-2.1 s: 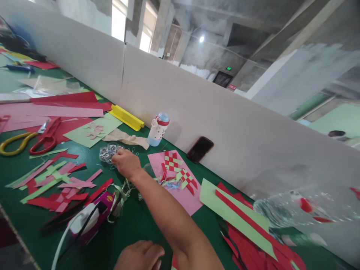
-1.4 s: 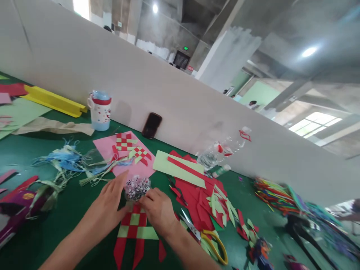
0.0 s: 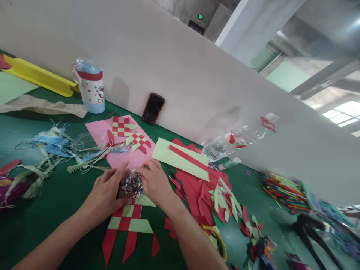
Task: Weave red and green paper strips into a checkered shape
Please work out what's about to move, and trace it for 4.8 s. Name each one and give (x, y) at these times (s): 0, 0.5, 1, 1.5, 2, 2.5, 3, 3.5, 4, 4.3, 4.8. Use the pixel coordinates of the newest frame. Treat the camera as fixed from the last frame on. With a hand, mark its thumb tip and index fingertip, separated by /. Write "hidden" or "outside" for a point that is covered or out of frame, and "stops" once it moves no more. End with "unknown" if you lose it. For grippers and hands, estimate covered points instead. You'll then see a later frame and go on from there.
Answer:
right hand: (141, 175)/(134, 172) (155, 183)/(149, 183) (157, 183)/(145, 177) (149, 179)/(144, 178) (133, 196)/(125, 193) (128, 192)/(125, 189) (124, 188)/(124, 185) (131, 181)/(127, 185) (129, 183)/(125, 187) (148, 183)/(139, 183) (144, 202)/(134, 198)

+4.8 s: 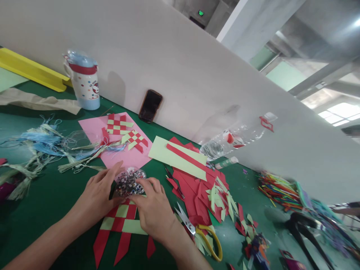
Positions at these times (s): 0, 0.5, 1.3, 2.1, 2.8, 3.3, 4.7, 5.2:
right hand: (140, 202)/(130, 198) (152, 189)/(142, 184) (150, 182)/(142, 176) (153, 178)/(143, 172) (151, 181)/(140, 174) (153, 177)/(144, 172) (133, 170)/(129, 171) (134, 170)/(131, 171)

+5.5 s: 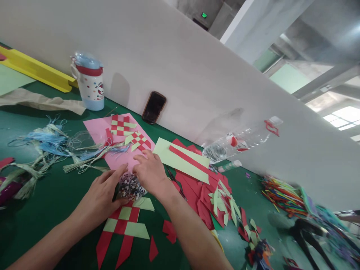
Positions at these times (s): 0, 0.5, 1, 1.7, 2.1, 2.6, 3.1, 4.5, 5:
clear tub of googly eyes: (131, 187) (130, 185) (131, 187) (120, 168) (54, 139) (66, 148) (83, 160) stops
blue hot glue gun: (263, 256) (263, 256) (263, 256) (263, 256) (263, 256) (263, 256) (263, 256) (263, 256) (262, 265)
left hand: (122, 192)/(127, 166) (123, 191)/(126, 163) (123, 193)/(125, 162) (116, 172)/(109, 150) (78, 135)/(32, 130) unknown
right hand: (135, 169)/(133, 172) (137, 170)/(133, 171) (131, 171)/(131, 172) (171, 181)/(171, 187) (189, 231)/(189, 240) (204, 264)/outside (194, 266)/outside outside outside/(268, 262)

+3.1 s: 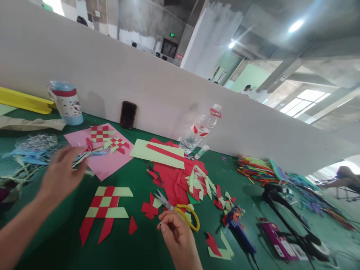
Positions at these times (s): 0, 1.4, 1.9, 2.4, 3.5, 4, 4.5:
blue hot glue gun: (238, 227) (238, 227) (235, 225) (272, 246) (163, 256) stops
small googly eye: (159, 226) hidden hidden hidden (134, 235) stops
right hand: (161, 222)/(161, 229) (232, 241)/(224, 230) (241, 235)/(239, 220) (252, 240)/(250, 244) (161, 269)/(158, 241) outside/(158, 235) outside/(160, 234)

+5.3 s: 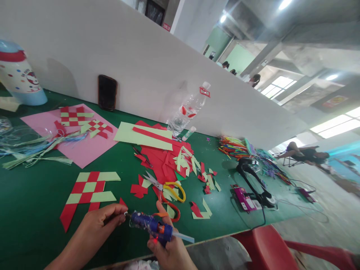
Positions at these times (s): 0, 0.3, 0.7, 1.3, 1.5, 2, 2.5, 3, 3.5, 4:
blue hot glue gun: (152, 226) (152, 225) (152, 225) (152, 226) (152, 227) (161, 221) (204, 190) (200, 195) stops
small googly eye: (126, 214) (125, 214) (125, 214) (125, 214) (125, 214) (125, 213) (123, 215) (117, 214) (108, 226) (115, 195)
left hand: (124, 214)/(126, 214) (124, 214)/(126, 216) (124, 215)/(126, 216) (125, 215)/(127, 215) (125, 215)/(127, 215) (125, 212)/(125, 212) (123, 216)/(121, 213) (118, 213)/(115, 205) (110, 223)/(109, 202) (93, 216)/(99, 202)
right hand: (145, 240)/(154, 204) (145, 240)/(157, 203) (144, 240)/(155, 204) (145, 238)/(155, 204) (145, 240)/(154, 206) (161, 230)/(164, 202) (202, 198)/(209, 179) (145, 213)/(140, 208) (101, 236)/(102, 224) (112, 197)/(109, 196)

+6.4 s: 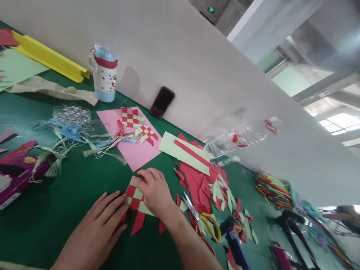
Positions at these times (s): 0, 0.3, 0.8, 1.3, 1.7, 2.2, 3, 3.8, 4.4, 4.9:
large red and green woven paper fish: (136, 199) (136, 199) (136, 199) (136, 199) (136, 199) (141, 201) (168, 198) (150, 180) (147, 170) (147, 170)
small red and green woven paper fish: (146, 133) (146, 133) (146, 133) (146, 133) (146, 133) (146, 133) (146, 133) (146, 133) (146, 132) (157, 124)
small googly eye: hidden hidden (134, 180) (134, 180) hidden hidden (155, 176) (142, 162) (138, 156) (137, 156)
left hand: (126, 222)/(131, 205) (127, 223)/(131, 205) (125, 222)/(131, 204) (128, 182)/(132, 171) (131, 182)/(131, 178) (140, 184)/(137, 175) (167, 183)/(164, 180) (154, 165)/(148, 164) (153, 166)/(144, 154) (150, 166)/(142, 153)
right hand: (144, 186)/(131, 178) (144, 188)/(131, 178) (152, 182)/(141, 171) (170, 215)/(163, 205) (170, 220)/(164, 208) (174, 216)/(169, 203) (180, 192)/(180, 177) (166, 146)/(165, 140) (149, 132)/(152, 129) (157, 124)/(158, 122)

